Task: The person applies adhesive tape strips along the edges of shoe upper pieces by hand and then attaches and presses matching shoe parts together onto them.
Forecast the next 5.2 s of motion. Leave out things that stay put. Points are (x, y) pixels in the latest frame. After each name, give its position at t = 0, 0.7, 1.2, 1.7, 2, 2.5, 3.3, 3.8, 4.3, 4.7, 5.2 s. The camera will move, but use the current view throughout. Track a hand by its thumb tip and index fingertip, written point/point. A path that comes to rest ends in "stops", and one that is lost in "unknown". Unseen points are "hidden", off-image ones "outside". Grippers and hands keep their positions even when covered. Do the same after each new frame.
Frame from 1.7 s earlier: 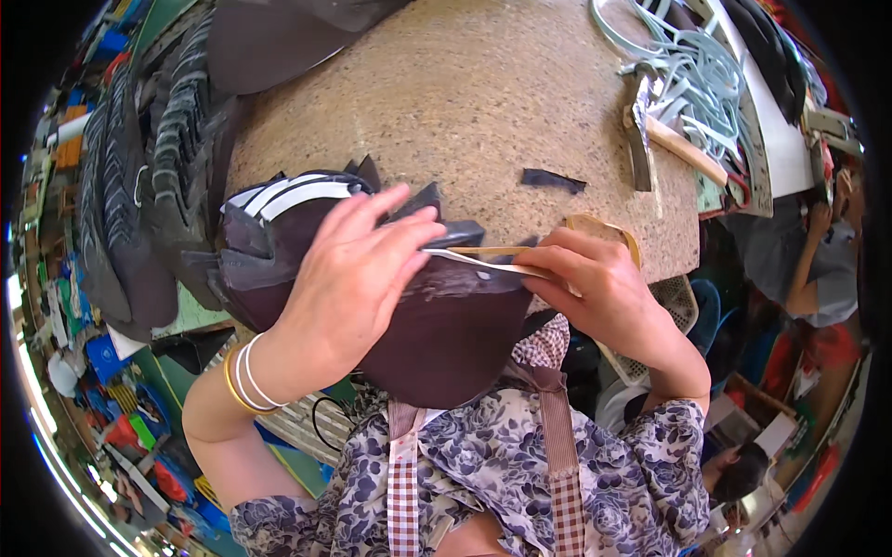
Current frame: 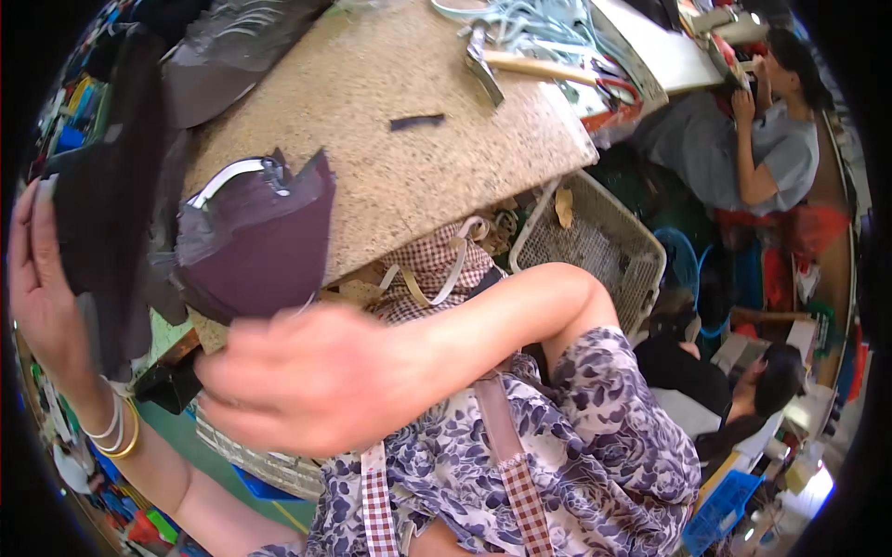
black leather shoe upper: (109, 209) (384, 261) (421, 263) (431, 261) (436, 275) (393, 92) (379, 88) stops
black leather shoe upper: (262, 244) (262, 244) (262, 244) (262, 244) (262, 244) (262, 244) (422, 285) (409, 253) (421, 255) (421, 251) (427, 263)
left hand: (46, 231)/(51, 194) (360, 225)/(358, 188) (382, 209)/(392, 182) (371, 238)/(385, 194) (392, 275)/(383, 226) (242, 223)/(225, 184) (376, 281)/(368, 255) (355, 211)/(363, 172) (368, 213)/(377, 180) (357, 231)/(368, 192) (382, 280)/(374, 226)
right hand: (282, 415)/(249, 381) (409, 259)/(437, 230) (463, 209)/(430, 177) (476, 211)/(442, 188) (449, 265)/(404, 206) (439, 97)/(440, 68) (422, 260)/(436, 223) (437, 229)/(448, 209) (444, 194)/(403, 164) (448, 200)/(412, 172) (465, 258)/(413, 225)

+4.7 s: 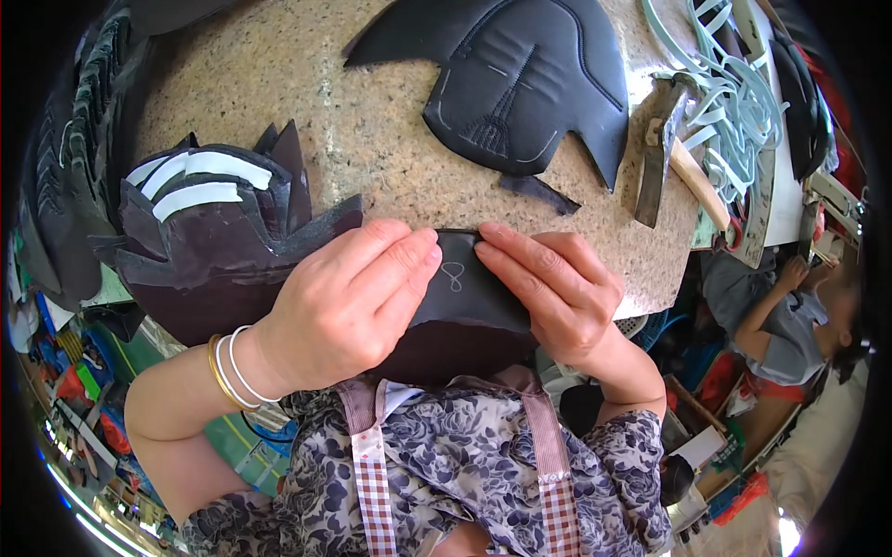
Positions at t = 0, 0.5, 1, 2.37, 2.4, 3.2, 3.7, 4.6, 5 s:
black leather shoe upper: (457, 323) (453, 317) (537, 60) (514, 86) (514, 86) hidden hidden hidden hidden
black leather shoe upper: (216, 272) (216, 272) (265, 297) (452, 323) (452, 323) (547, 68) (523, 72) stops
black leather shoe upper: hidden hidden (211, 261) (211, 261) (211, 261) (211, 261) (238, 298) (425, 340) (417, 331)
left hand: (392, 295)/(428, 252) (403, 352)/(416, 287) (197, 259)/(165, 241) (402, 304)/(430, 262) (403, 304)/(431, 263) (202, 238)/(188, 169) (210, 270)/(162, 277) (394, 301)/(430, 263) (373, 288)/(403, 247)
right hand: (519, 293)/(497, 244) (497, 338)/(460, 284) (619, 106)/(673, 65) (517, 302)/(493, 262) (519, 305)/(495, 265) (627, 138)/(657, 101) (304, 316)/(286, 210) (473, 297)/(484, 267) (496, 300)/(466, 255)

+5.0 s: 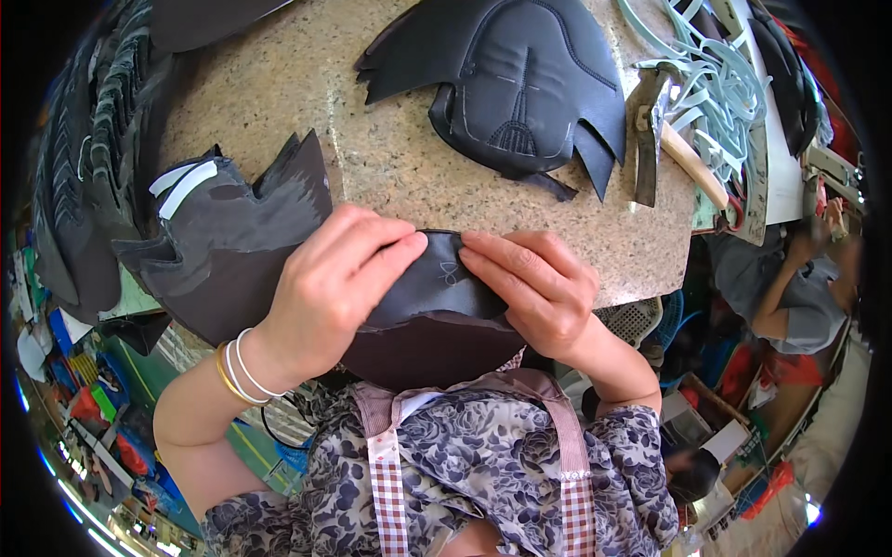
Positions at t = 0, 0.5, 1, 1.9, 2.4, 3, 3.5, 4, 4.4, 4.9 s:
black leather shoe upper: (435, 320) (440, 324) (441, 317) (515, 69) (515, 69) (515, 69) (515, 69) hidden hidden hidden
black leather shoe upper: (230, 251) (230, 251) (230, 251) (312, 356) (411, 327) (447, 316) (482, 319) (495, 55) stops
black leather shoe upper: hidden hidden hidden (224, 260) (224, 260) (224, 260) (264, 262) (315, 368) (420, 381) (432, 325)
left hand: (391, 280)/(418, 239) (386, 317)/(411, 256) (397, 338)/(413, 253) (307, 415)/(290, 385) (372, 323)/(379, 285) (383, 302)/(402, 265) (229, 232)/(217, 181) (290, 380)/(234, 363) (414, 428)/(400, 380) (399, 279)/(410, 251)
right hand: (509, 288)/(477, 244) (514, 311)/(483, 267) (506, 345)/(467, 306) (373, 383)/(403, 331) (456, 339)/(480, 323) (509, 299)/(477, 256) (578, 283)/(545, 236) (337, 341)/(331, 233) (451, 370)/(478, 331) (492, 279)/(456, 245)

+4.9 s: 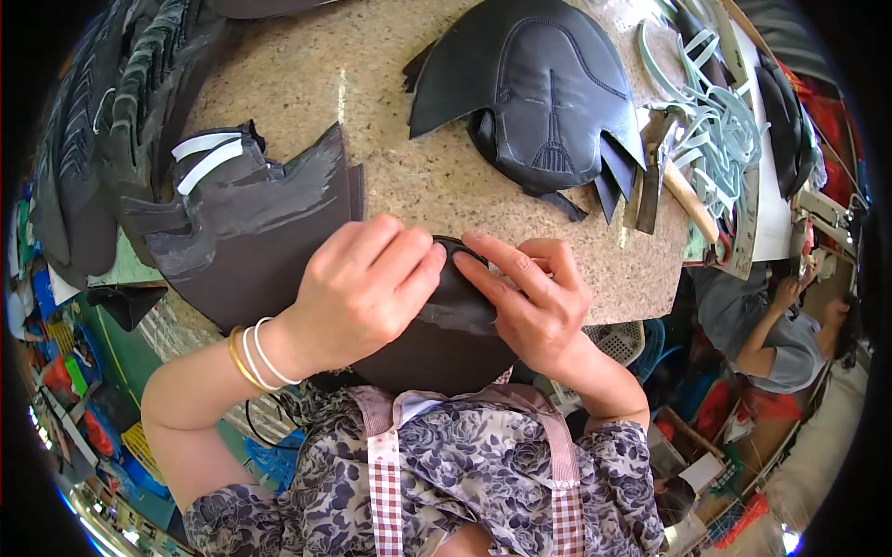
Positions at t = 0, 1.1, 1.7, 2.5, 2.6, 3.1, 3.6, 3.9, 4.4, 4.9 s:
black leather shoe upper: (439, 327) (534, 93) (534, 93) (534, 93) (534, 93) hidden hidden hidden hidden hidden
black leather shoe upper: (251, 234) (280, 267) (394, 307) (438, 318) (434, 321) (558, 82) (536, 90) stops
black leather shoe upper: hidden hidden (248, 251) (248, 251) (248, 251) (284, 263) (387, 394) (390, 326) (417, 317) (415, 317)
left hand: (415, 279)/(429, 253) (205, 253)/(181, 252) (387, 348)/(389, 296) (385, 300)/(413, 261) (370, 306)/(399, 265) (228, 211)/(208, 184) (353, 436)/(357, 378) (362, 313)/(377, 263) (372, 268)/(399, 230) (360, 288)/(391, 240)
right hand: (498, 289)/(471, 253) (531, 191)/(608, 41) (466, 351)/(493, 330) (512, 314)/(483, 270) (517, 337)/(487, 289) (605, 119)/(641, 87) (410, 390)/(405, 311) (431, 336)/(447, 293) (488, 286)/(466, 245) (485, 303)/(465, 258)

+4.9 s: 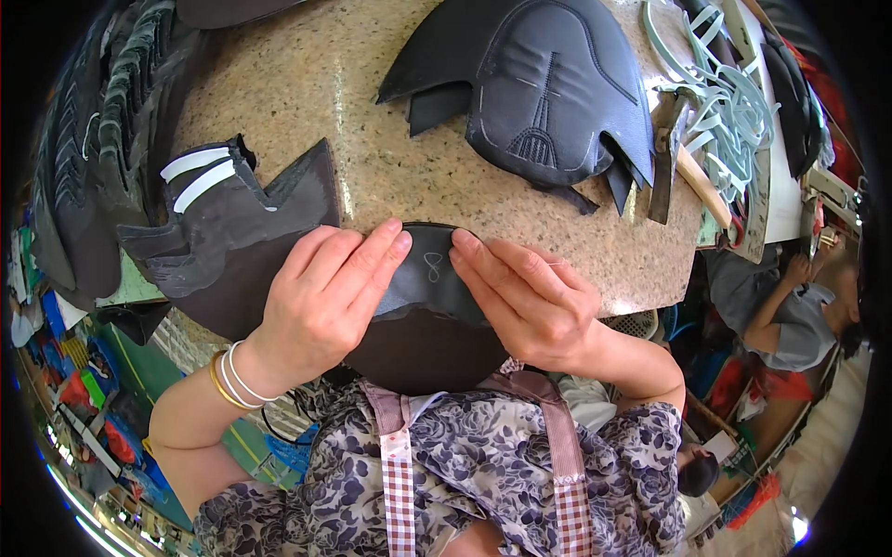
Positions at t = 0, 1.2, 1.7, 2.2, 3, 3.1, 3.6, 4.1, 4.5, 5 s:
black leather shoe upper: (425, 317) (531, 90) (531, 90) (531, 90) (531, 90) (531, 90) hidden hidden hidden hidden
black leather shoe upper: (230, 248) (226, 292) (285, 362) (441, 349) (444, 331) (441, 325) (530, 89) stops
black leather shoe upper: hidden hidden (252, 293) (252, 293) (252, 293) (252, 293) (341, 348) (405, 363) (417, 331) (414, 316)
left hand: (367, 291)/(396, 241) (193, 281)/(163, 289) (247, 400)/(221, 345) (408, 312)/(421, 284) (373, 321)/(397, 275) (330, 282)/(343, 231) (306, 339)/(282, 322) (388, 404)/(396, 351) (390, 285)/(413, 253) (351, 292)/(382, 246)
right hand: (496, 298)/(473, 254) (261, 331)/(211, 221) (313, 341)/(346, 288) (471, 311)/(493, 291) (530, 343)/(491, 302) (525, 353)/(488, 323) (529, 250)/(593, 100) (446, 351)/(483, 328) (482, 283)/(466, 236) (495, 311)/(469, 262)

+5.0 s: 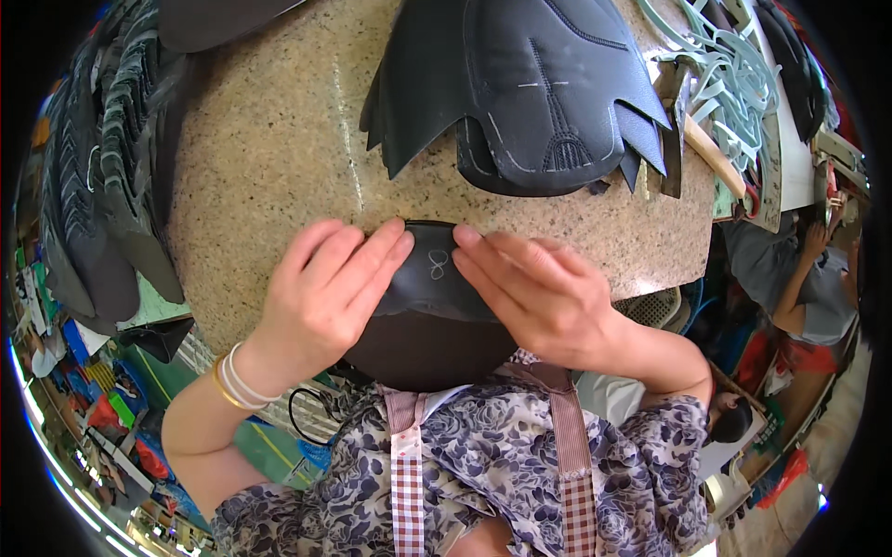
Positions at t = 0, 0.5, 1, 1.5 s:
black leather shoe upper: (429, 313) (432, 161) (455, 51) outside
left hand: (365, 294)/(392, 246) (343, 210)/(346, 168) (425, 16)/outside (331, 5)/outside
right hand: (512, 303)/(481, 254) (541, 228)/(573, 158) (490, 4)/outside outside

